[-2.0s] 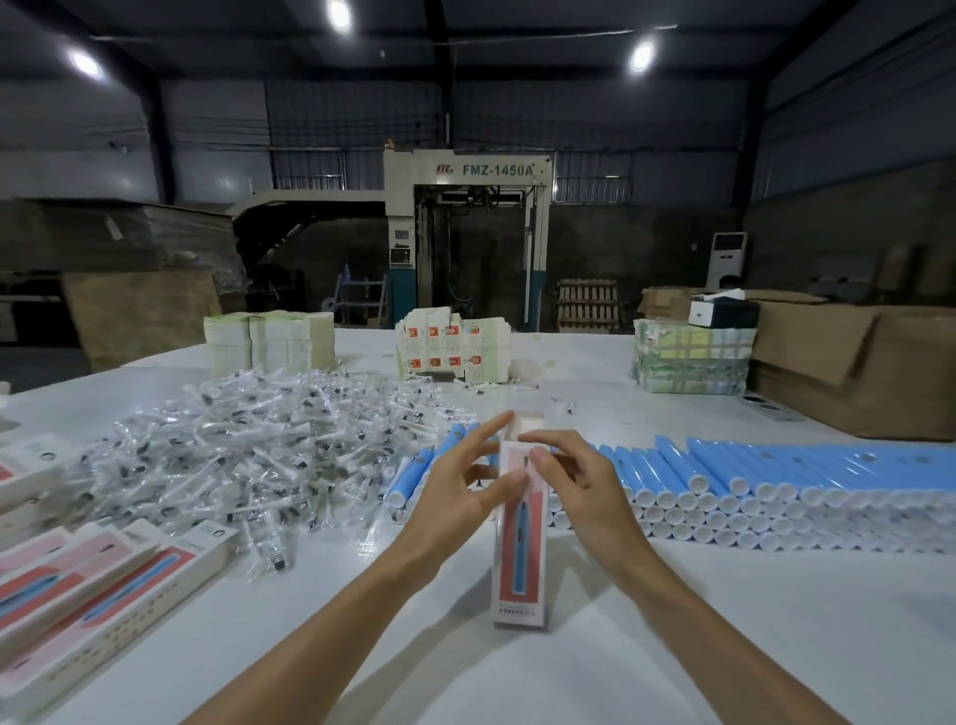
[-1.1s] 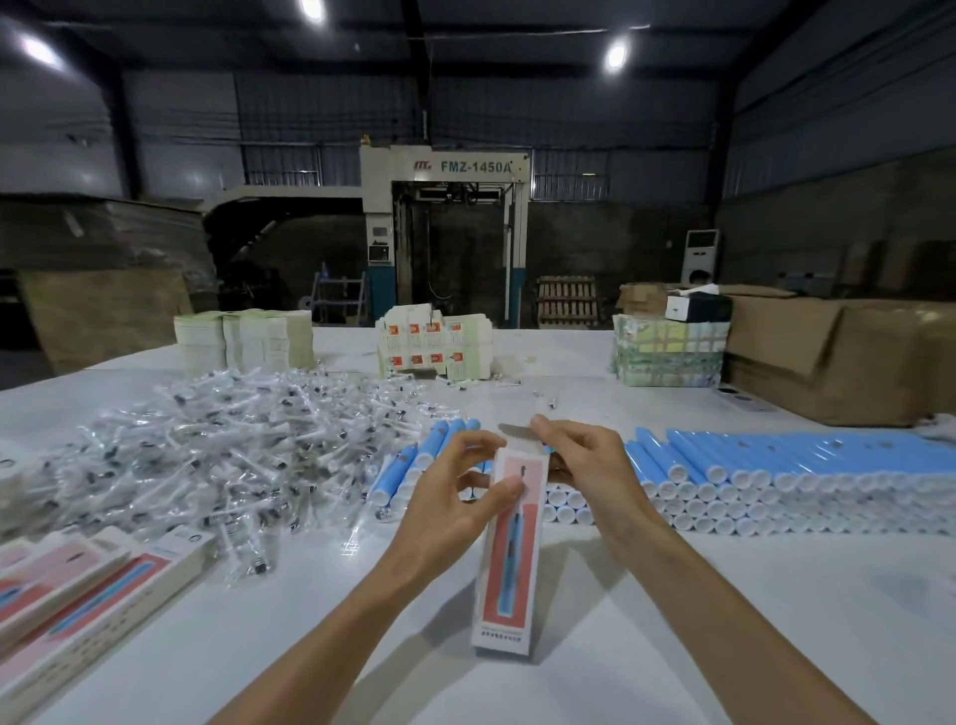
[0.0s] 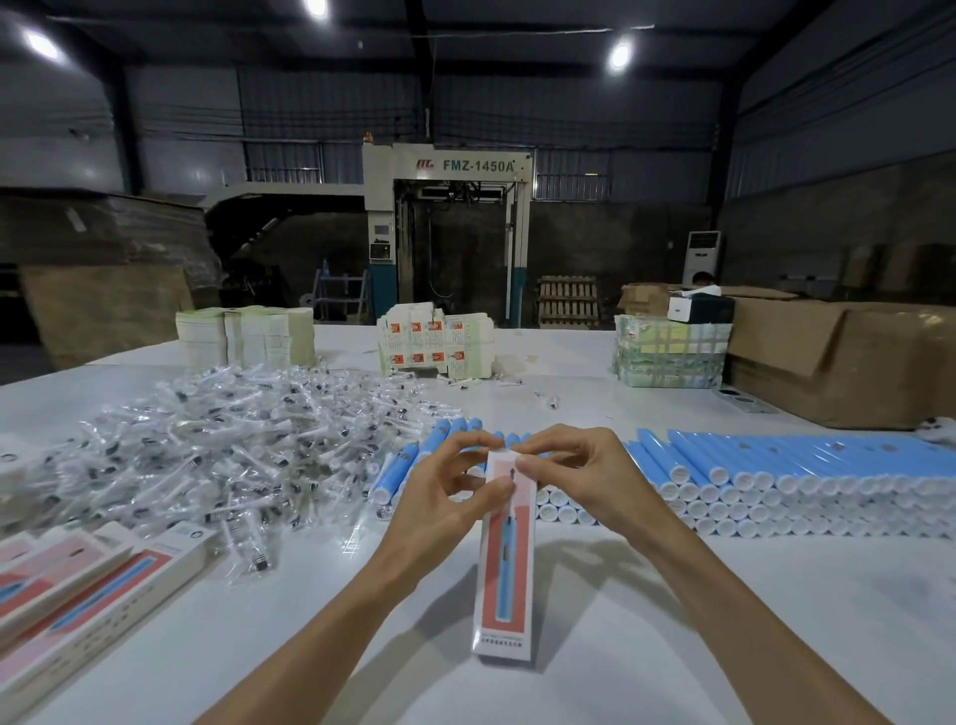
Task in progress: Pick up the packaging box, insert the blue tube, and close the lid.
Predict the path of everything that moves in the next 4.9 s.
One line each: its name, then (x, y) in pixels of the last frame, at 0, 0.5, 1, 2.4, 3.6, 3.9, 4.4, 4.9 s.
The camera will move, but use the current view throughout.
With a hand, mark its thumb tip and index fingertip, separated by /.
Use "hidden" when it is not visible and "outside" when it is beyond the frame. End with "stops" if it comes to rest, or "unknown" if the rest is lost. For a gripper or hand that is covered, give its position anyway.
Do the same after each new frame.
pink and white toothbrush box: (506, 556) (494, 523) (714, 492) outside hidden hidden hidden hidden
pink and white toothbrush box: (48, 577) (48, 577) hidden hidden (149, 503) (353, 505) (356, 509) (385, 515)
blue tube: hidden hidden hidden hidden hidden (469, 443) (472, 436) (490, 404)
left hand: (510, 473)/(498, 445) (476, 465)/(456, 445) (514, 515)/(519, 483) (508, 511)/(528, 507) (222, 455)/(177, 466) (387, 429)/(365, 441) (385, 463)/(362, 454) (417, 468)/(406, 456)
right hand: (520, 457)/(515, 454) (470, 485)/(507, 459) (696, 507)/(706, 468) (648, 505)/(639, 506) (436, 537)/(421, 538) (486, 471)/(476, 461) (467, 430)/(469, 431) (493, 413)/(498, 413)

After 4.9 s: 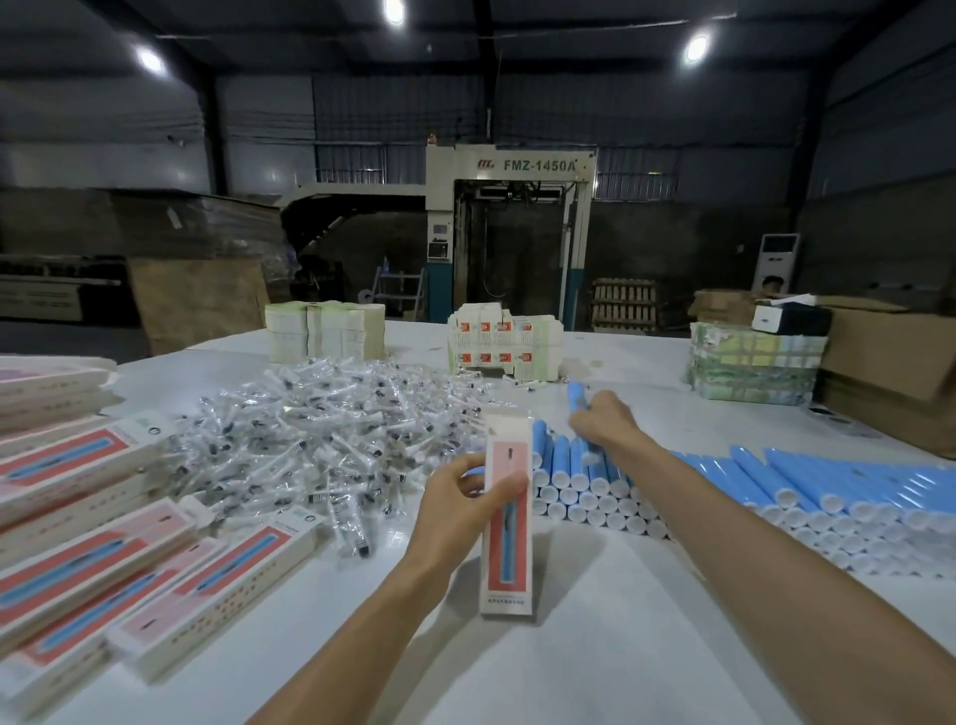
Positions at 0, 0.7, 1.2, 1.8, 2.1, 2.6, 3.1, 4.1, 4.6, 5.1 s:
pink and white toothbrush box: (508, 516) (538, 544) (512, 517) (403, 445) (393, 435) (476, 503) (604, 523) (596, 523) (614, 541) (634, 561)
blue tube: (578, 410) (605, 402) (557, 411) hidden hidden hidden hidden hidden hidden hidden
plastic-wrapped brush head: hidden hidden hidden hidden hidden (546, 423) (629, 407) hidden hidden hidden
left hand: (518, 470)/(504, 457) (563, 487)/(542, 461) (533, 470)/(519, 443) (417, 422)/(394, 411) (400, 424)/(369, 398) (484, 444)/(468, 437) (616, 467)/(596, 454) (611, 464)/(583, 419) (614, 474)/(591, 447) (640, 489)/(621, 458)
right hand: (580, 419)/(585, 419) (579, 412)/(588, 413) (532, 418)/(548, 404) (438, 517)/(431, 520) (371, 523)/(372, 529) (547, 416)/(543, 422) (627, 404)/(636, 394) (610, 443)/(606, 410) (622, 461)/(616, 454) (649, 423)/(624, 444)

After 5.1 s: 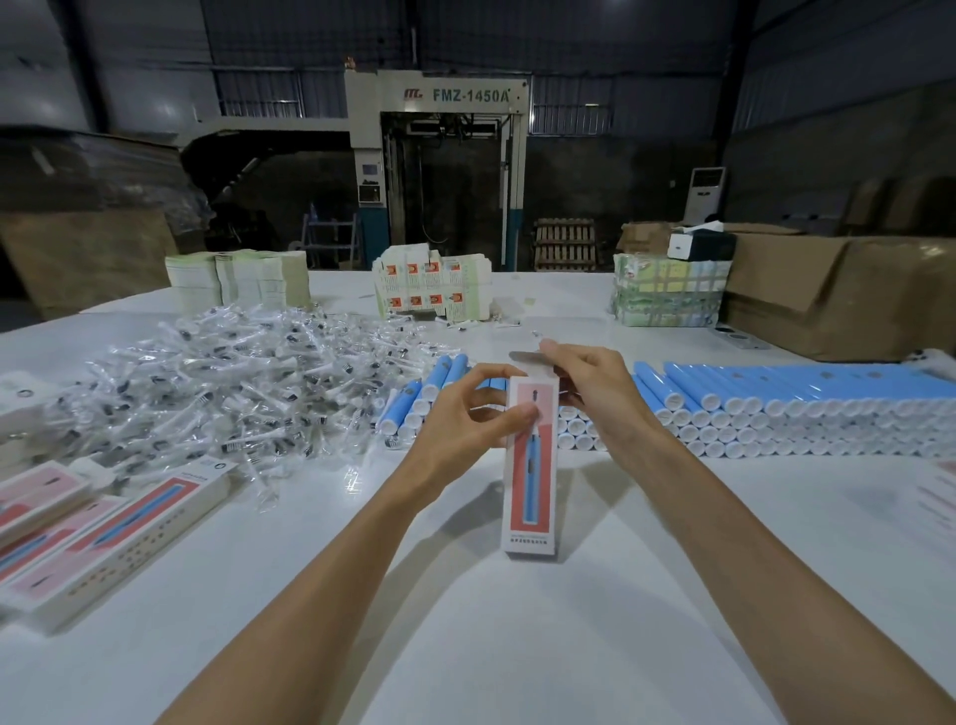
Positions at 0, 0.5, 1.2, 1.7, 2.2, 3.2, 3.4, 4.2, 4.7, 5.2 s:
pink and white toothbrush box: (532, 465) (521, 463) (533, 476) (527, 477) (521, 471) outside outside hidden hidden hidden
pink and white toothbrush box: (122, 535) (122, 535) (122, 535) (122, 535) (122, 535) (122, 535) (122, 535) (122, 535) (125, 526) (335, 417)
left hand: (533, 400)/(520, 375) (528, 397)/(508, 356) (538, 410)/(523, 372) (526, 401)/(515, 386) (508, 403)/(490, 390) (548, 449)/(568, 429) (541, 449)/(562, 434) (449, 418)/(456, 406) (185, 527)/(148, 516) (318, 363)/(351, 397)
right hand: (543, 340)/(524, 362) (540, 371)/(528, 373) (541, 379)/(531, 385) (538, 389)/(527, 391) (523, 400)/(522, 382) outside outside (498, 411)/(497, 427) (408, 467)/(406, 482) (428, 452)/(419, 465)

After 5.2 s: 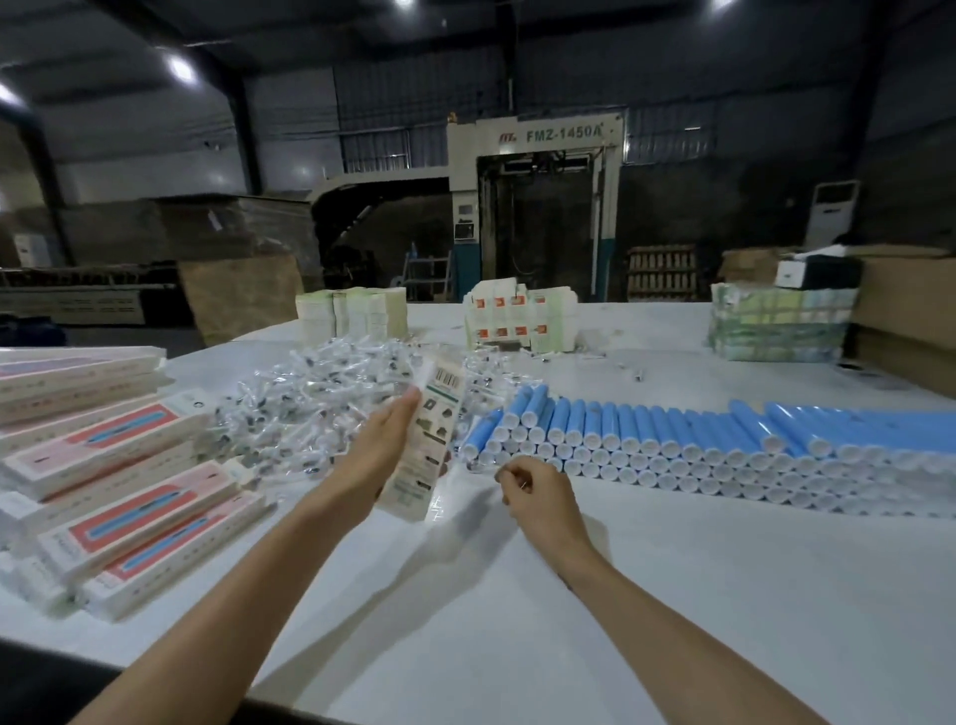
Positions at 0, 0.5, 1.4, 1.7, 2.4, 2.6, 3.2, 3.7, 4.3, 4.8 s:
pink and white toothbrush box: (424, 438) (473, 432) (480, 440) (518, 457) (555, 496) (554, 496) (476, 445) (295, 440) (447, 446) (578, 470)
blue tube: (535, 404) (535, 404) (543, 409) (601, 347) (596, 356) (605, 361) hidden hidden hidden hidden
plastic-wrapped brush head: hidden hidden hidden hidden hidden hidden hidden hidden (539, 395) (609, 343)
left hand: (412, 390)/(439, 421) (480, 402)/(485, 408) (490, 411)/(491, 413) (538, 432)/(527, 419) (573, 467)/(534, 408) (576, 467)/(538, 404) (498, 424)/(458, 365) (320, 423)/(269, 370) (465, 425)/(428, 370) (598, 445)/(560, 393)
right hand: (506, 477)/(497, 489) (586, 397)/(583, 399) (543, 407)/(557, 404) (599, 341)/(598, 351) (585, 353)/(600, 342) (592, 361)/(607, 350) (531, 402)/(531, 412) (349, 495)/(358, 485) (531, 399)/(553, 366) (605, 342)/(626, 314)

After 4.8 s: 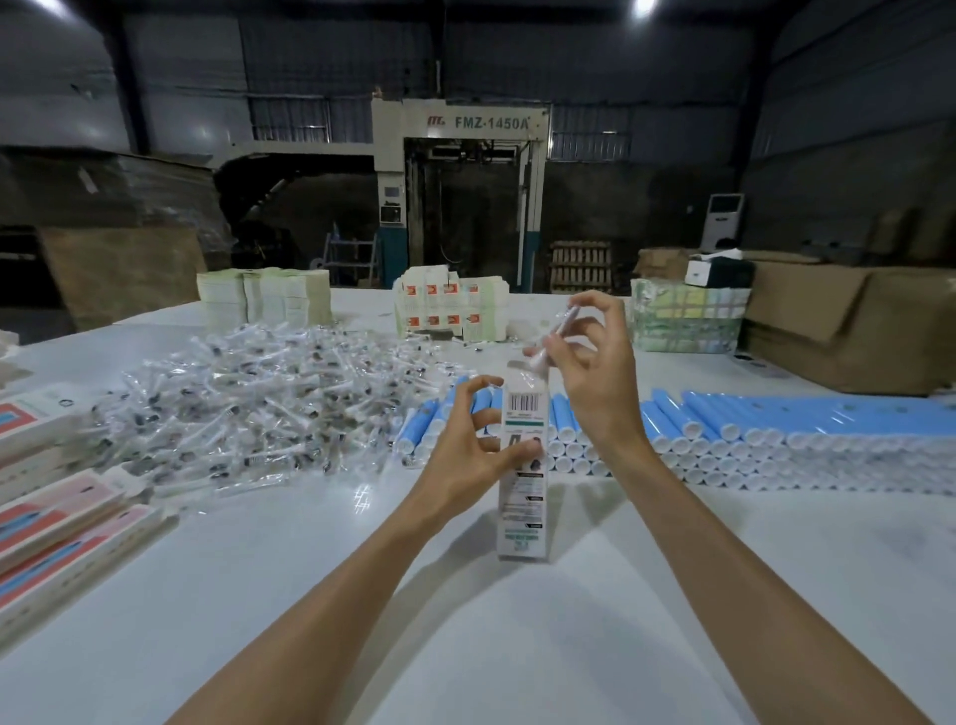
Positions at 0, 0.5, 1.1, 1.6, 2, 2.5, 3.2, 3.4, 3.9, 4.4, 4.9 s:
pink and white toothbrush box: (524, 466) (522, 470) (506, 466) (505, 485) (514, 493) (507, 489) (511, 500) (511, 502) (514, 506) (516, 500) (512, 509)
plastic-wrapped brush head: (553, 335) (521, 370) hidden hidden hidden hidden hidden hidden hidden hidden hidden
left hand: (540, 439)/(502, 386) (545, 440)/(494, 373) (517, 431)/(493, 385) (512, 424)/(496, 393) (528, 432)/(514, 398) (520, 434)/(501, 381) (520, 437)/(505, 403) (521, 436)/(506, 405) (512, 420)/(502, 406) (510, 409)/(503, 396) (505, 413)/(500, 411)
right hand: (549, 334)/(570, 306) (510, 372)/(512, 362) (516, 413)/(519, 384) (520, 420)/(517, 407) (549, 360)/(518, 386) (530, 396)/(510, 391) (524, 410)/(510, 407) (525, 411)/(513, 407) (520, 415)/(508, 409) (522, 409)/(514, 406) (520, 415)/(513, 418)

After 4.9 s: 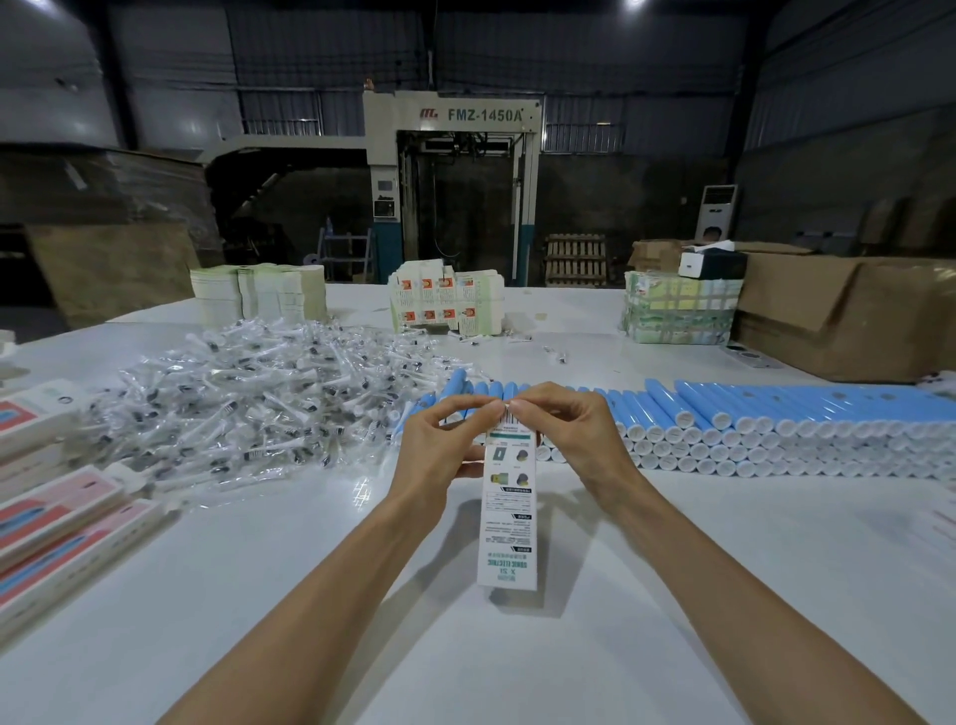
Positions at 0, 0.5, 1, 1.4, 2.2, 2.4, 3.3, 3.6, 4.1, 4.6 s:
pink and white toothbrush box: (509, 496) (579, 458) outside outside hidden hidden hidden hidden hidden hidden
pink and white toothbrush box: (45, 508) hidden hidden hidden outside outside (328, 408) (361, 437) (338, 442) (492, 447)
blue tube: (453, 383) (453, 383) (453, 383) (453, 383) (453, 383) (453, 383) (453, 383) (453, 383) (447, 390) (554, 307)
left hand: (502, 403)/(497, 401) (535, 381)/(530, 377) (555, 438)/(569, 427) (515, 459)/(538, 452) (143, 516)/(98, 503) (118, 523)/(111, 510) (351, 361)/(335, 363) (379, 393)/(370, 393) (368, 402)/(362, 404) (511, 415)/(479, 387)
right hand: (515, 405)/(509, 408) (592, 426)/(551, 434) outside outside (434, 471)/(418, 476) (449, 473)/(432, 479) (461, 459)/(444, 456) (465, 367)/(476, 374) (449, 367)/(465, 370) (541, 298)/(538, 308)

